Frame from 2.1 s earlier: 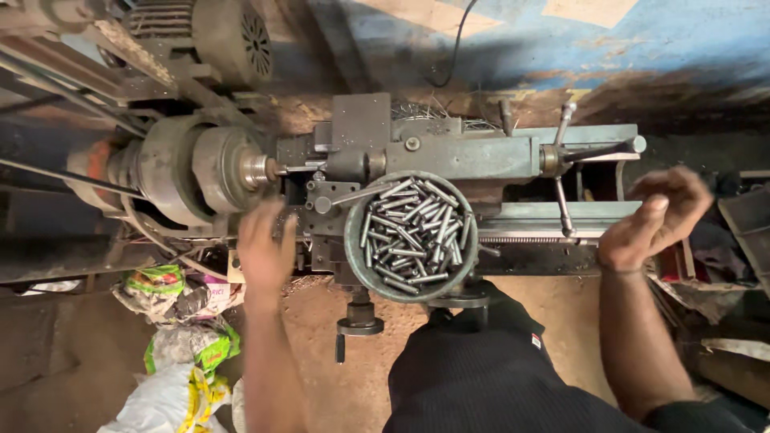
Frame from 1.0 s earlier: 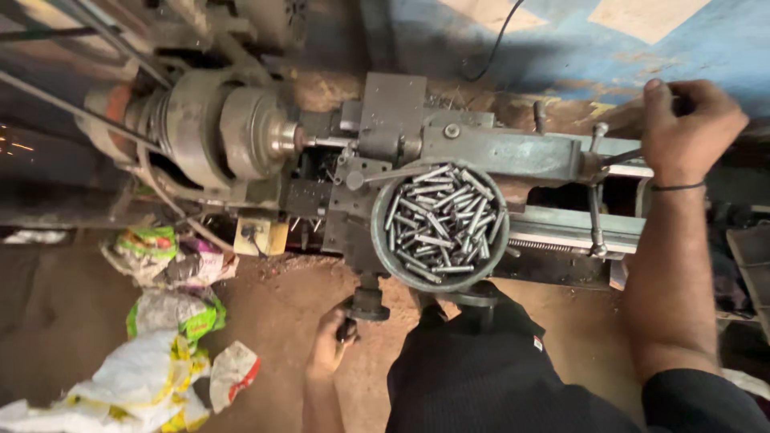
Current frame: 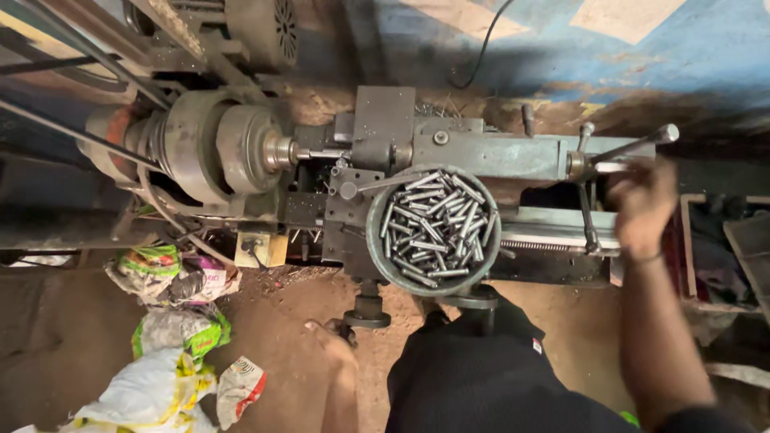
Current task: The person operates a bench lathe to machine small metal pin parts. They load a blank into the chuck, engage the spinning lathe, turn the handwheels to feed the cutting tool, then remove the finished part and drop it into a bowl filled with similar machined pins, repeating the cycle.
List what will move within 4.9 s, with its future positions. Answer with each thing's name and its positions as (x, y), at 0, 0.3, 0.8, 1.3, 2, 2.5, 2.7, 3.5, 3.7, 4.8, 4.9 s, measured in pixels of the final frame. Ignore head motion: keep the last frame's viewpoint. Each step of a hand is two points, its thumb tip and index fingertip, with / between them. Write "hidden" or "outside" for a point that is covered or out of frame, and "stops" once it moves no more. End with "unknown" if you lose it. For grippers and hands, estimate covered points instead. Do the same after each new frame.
small steel pin: hidden hidden hidden (345, 187) (327, 153) stops
left hand: (327, 310)/(323, 313) (316, 304)/(320, 302) (429, 241)/(403, 229) (340, 188)/(343, 185) (310, 163)/(309, 163) (310, 163)/(308, 161) (320, 166)/(312, 155) (453, 287)/(439, 290) (455, 302)/(444, 299) (469, 303)/(450, 302) (468, 306)/(452, 303)
right hand: (630, 179)/(632, 160) (554, 192)/(563, 196) (607, 130)/(624, 107) (565, 163)/(570, 139) (559, 178)/(565, 155) (768, 201)/(724, 230) (706, 228)/(669, 254) (462, 295)/(466, 277) (471, 302)/(472, 293) (462, 318)/(465, 300) (463, 322)/(471, 307)

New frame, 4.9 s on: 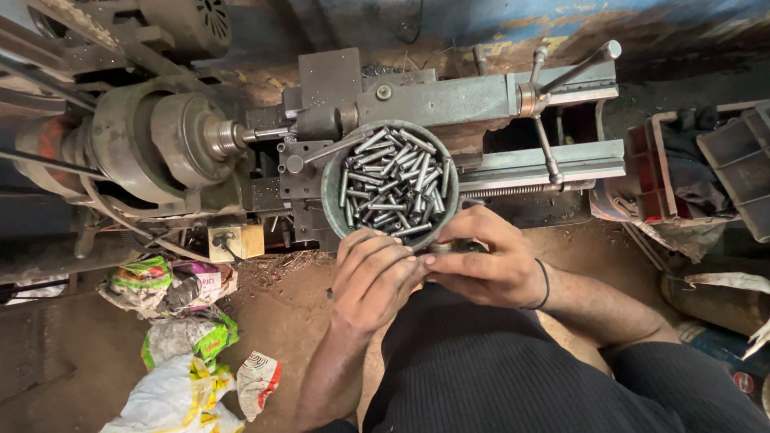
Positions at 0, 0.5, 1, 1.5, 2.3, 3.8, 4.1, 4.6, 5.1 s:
left hand: (434, 260)/(414, 259) (430, 256)/(403, 258) (308, 250)/(299, 250) (285, 274)/(270, 271) (340, 296)/(354, 307) (388, 291)/(331, 293) (389, 290)/(332, 294) (335, 298)/(320, 290) (295, 291)/(284, 286)
right hand: (431, 277)/(433, 259) (429, 274)/(428, 247) (531, 178)/(541, 163) (615, 67)/(678, 31) (593, 21)/(595, 18) (596, 16)/(599, 15) (596, 17)/(600, 14) (601, 7)/(602, 13) (652, 95)/(594, 138)

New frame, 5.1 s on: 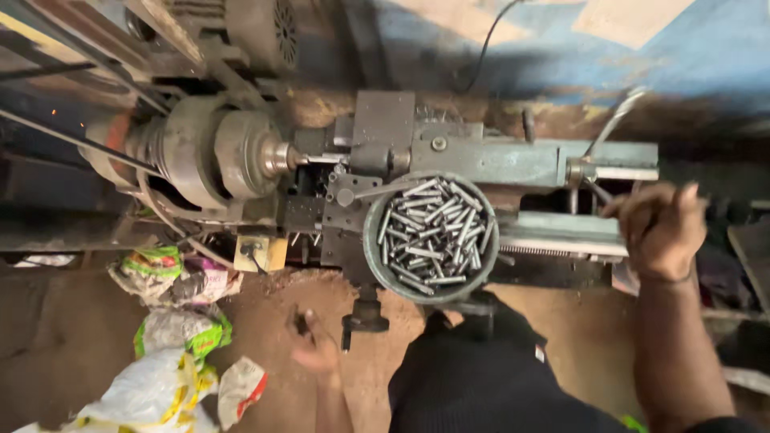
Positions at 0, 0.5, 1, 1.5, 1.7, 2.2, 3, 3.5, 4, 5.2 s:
three-spoke tailstock handwheel: (581, 172) (575, 176) (565, 176) (565, 174) (565, 174) (563, 174) (562, 179) (569, 179) (575, 176) (586, 171)
small steel pin: hidden hidden hidden hidden hidden (429, 172) (323, 163) stops
left hand: (307, 311)/(297, 304) (416, 211)/(429, 188) (427, 208)/(424, 193) (424, 210)/(437, 190) (437, 204)/(449, 192) (425, 190)/(439, 176) (303, 165)/(309, 164) (310, 159)/(309, 163) (296, 218)/(286, 204) (360, 322)/(362, 324)
right hand: (697, 189)/(632, 218) (607, 182)/(563, 199) (567, 202)/(550, 215) (570, 199)/(566, 206) (565, 201)/(561, 206) (570, 205)/(568, 209) (566, 174)/(575, 145) (705, 215)/(644, 256) (675, 225)/(694, 201) (645, 107)/(650, 103)

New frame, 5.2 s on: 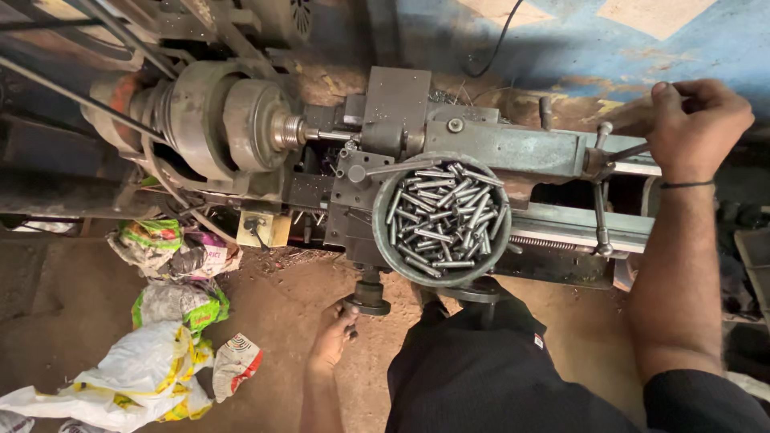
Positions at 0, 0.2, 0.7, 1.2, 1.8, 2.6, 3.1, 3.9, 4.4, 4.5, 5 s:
three-spoke tailstock handwheel: (599, 164) (597, 164) (599, 164) (595, 163) (592, 166) (585, 171) (581, 172) (587, 166) stops
left hand: (359, 304)/(362, 305) (380, 312)/(358, 300) (378, 305)/(341, 292) (328, 295)/(324, 289) (419, 202)/(422, 185) (327, 132)/(331, 119) (315, 143)/(316, 141) (319, 144)/(325, 135) (322, 145)/(324, 140) (323, 147)/(322, 146) (322, 144)/(324, 141)
right hand: (667, 101)/(673, 97) (665, 100)/(670, 98) (665, 92)/(657, 104) (715, 101)/(667, 135) (655, 166)/(596, 169) (579, 183)/(573, 180) (576, 184)/(575, 181) (677, 209)/(647, 190) (662, 208)/(612, 223) (677, 202)/(617, 201) (605, 184)/(577, 194)

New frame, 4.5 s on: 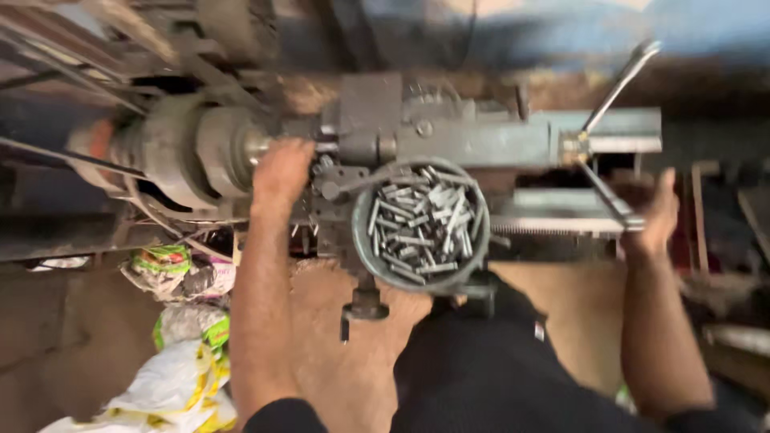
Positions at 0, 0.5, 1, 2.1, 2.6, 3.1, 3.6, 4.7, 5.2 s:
left hand: (308, 158)/(307, 157) (306, 155)/(308, 151) (307, 158)/(309, 150) (328, 295)/(319, 291) (366, 297)/(366, 305) (349, 306)/(359, 287) (382, 313)/(351, 297) (323, 299)/(328, 294) (432, 236)/(423, 211)
right hand: (670, 171)/(611, 176) (594, 161)/(569, 173) outside/(704, 219) (690, 85)/(701, 76) (672, 84)/(668, 101) (667, 84)/(662, 98) (667, 89)/(660, 100) (546, 138)/(571, 119) (589, 106)/(594, 81)

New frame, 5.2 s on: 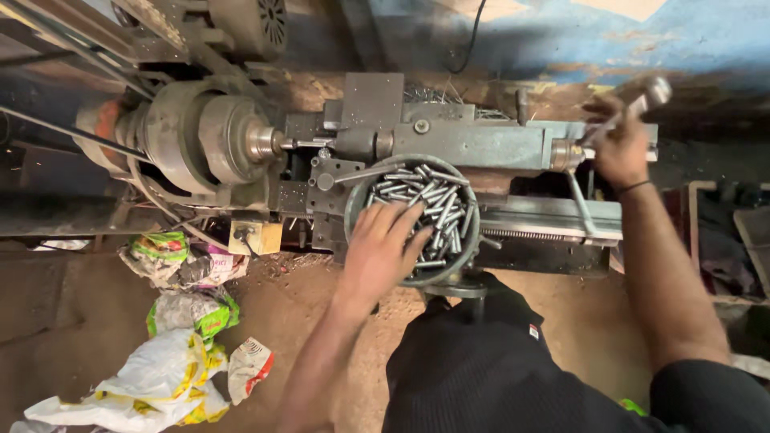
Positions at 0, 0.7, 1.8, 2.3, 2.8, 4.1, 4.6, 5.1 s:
small steel pin: hidden (276, 193) (324, 142) (314, 144) (314, 144) (314, 144) (314, 144) hidden
left hand: (426, 235)/(418, 209) (292, 200)/(293, 181) (307, 147)/(308, 152) (300, 177)/(295, 172) (344, 302)/(350, 320) (344, 294)/(370, 302) (321, 296)/(323, 298) (396, 204)/(401, 186)
right hand: (588, 117)/(595, 93) (575, 134)/(574, 114) (598, 182)/(581, 208) (663, 231)/(664, 206) (634, 101)/(636, 99) (648, 88)/(642, 104) (677, 192)/(625, 207) (600, 171)/(556, 195)

